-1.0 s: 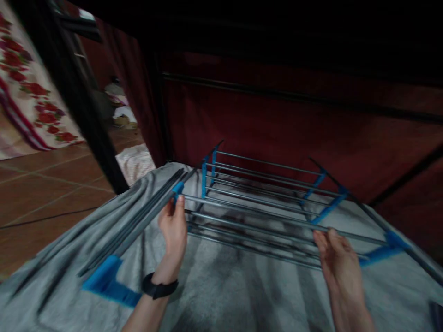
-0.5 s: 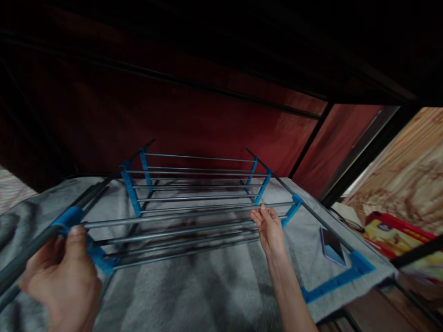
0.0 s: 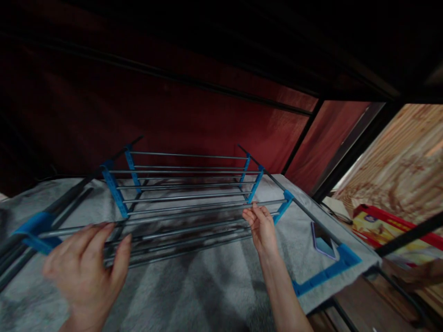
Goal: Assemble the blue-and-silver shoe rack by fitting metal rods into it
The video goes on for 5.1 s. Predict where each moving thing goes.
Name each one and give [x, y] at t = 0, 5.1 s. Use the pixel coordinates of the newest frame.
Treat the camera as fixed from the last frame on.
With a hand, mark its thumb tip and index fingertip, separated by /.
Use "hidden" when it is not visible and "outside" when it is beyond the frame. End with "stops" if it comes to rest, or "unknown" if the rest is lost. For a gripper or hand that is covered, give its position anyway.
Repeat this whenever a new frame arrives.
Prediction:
blue-and-silver shoe rack: [192, 207] [186, 216]
left hand: [136, 239]/[125, 219] [50, 241]/[61, 229]

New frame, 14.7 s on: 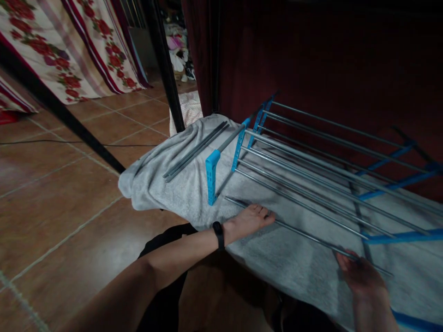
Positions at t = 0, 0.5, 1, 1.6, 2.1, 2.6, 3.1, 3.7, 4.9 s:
silver metal rod: [296, 231] [297, 231] [296, 231] [281, 222] [282, 223] [284, 219] [297, 225] [294, 218] outside
left hand: [261, 219]/[271, 217] [263, 219]/[268, 220] [260, 218]/[270, 219] [251, 209]/[256, 214] [265, 217]/[262, 219] [243, 194]/[246, 195] [248, 191]/[249, 192] [278, 200]/[274, 201] [383, 261]/[409, 244]
right hand: [357, 261]/[353, 251] [367, 269]/[368, 259] unknown

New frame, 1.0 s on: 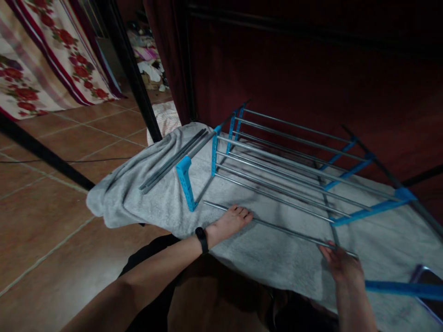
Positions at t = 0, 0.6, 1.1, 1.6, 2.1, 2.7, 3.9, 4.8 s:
silver metal rod: [273, 226] [261, 220] [260, 220] [262, 216] [274, 220] [271, 214] [381, 224] [263, 208]
left hand: [240, 219]/[250, 218] [232, 211]/[237, 215] [244, 217]/[241, 219] [223, 198]/[226, 199] [227, 195]/[228, 195] [253, 199]/[250, 201] [318, 234]/[335, 218] [254, 210]/[264, 207]

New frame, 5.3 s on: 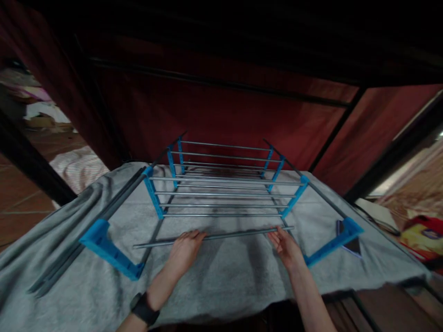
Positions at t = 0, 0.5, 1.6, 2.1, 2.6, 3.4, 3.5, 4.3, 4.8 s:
silver metal rod: [218, 236] [226, 232] [240, 242] [235, 246] [233, 249] [235, 239] [235, 237] [224, 234] [220, 232]
left hand: [199, 241]/[207, 237] [180, 236]/[184, 234] [166, 252]/[172, 246] [187, 254]/[190, 249] [190, 259]/[193, 250] [171, 244]/[174, 238] [171, 242]/[171, 234] [167, 236]/[163, 233] [171, 237]/[171, 233]
right hand: [277, 228]/[279, 230] [289, 230]/[293, 230] unknown

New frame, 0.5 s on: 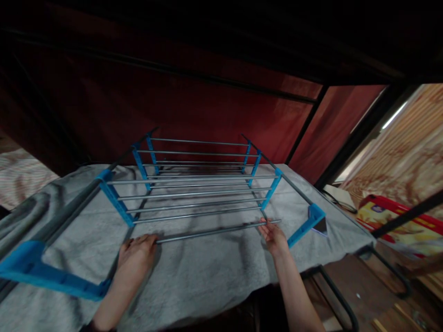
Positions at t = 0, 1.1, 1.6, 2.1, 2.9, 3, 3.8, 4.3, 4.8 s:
silver metal rod: [204, 232] [219, 240] [215, 244] [211, 249] [214, 238] [214, 236] [202, 235] [197, 234] [197, 235]
left hand: [151, 245]/[158, 242] [134, 266]/[143, 257] [161, 263]/[165, 256] [166, 267]/[169, 257] [141, 256]/[144, 249] [141, 253]/[141, 245] [136, 248]/[129, 245] [141, 247]/[140, 244] [141, 244]/[139, 245]

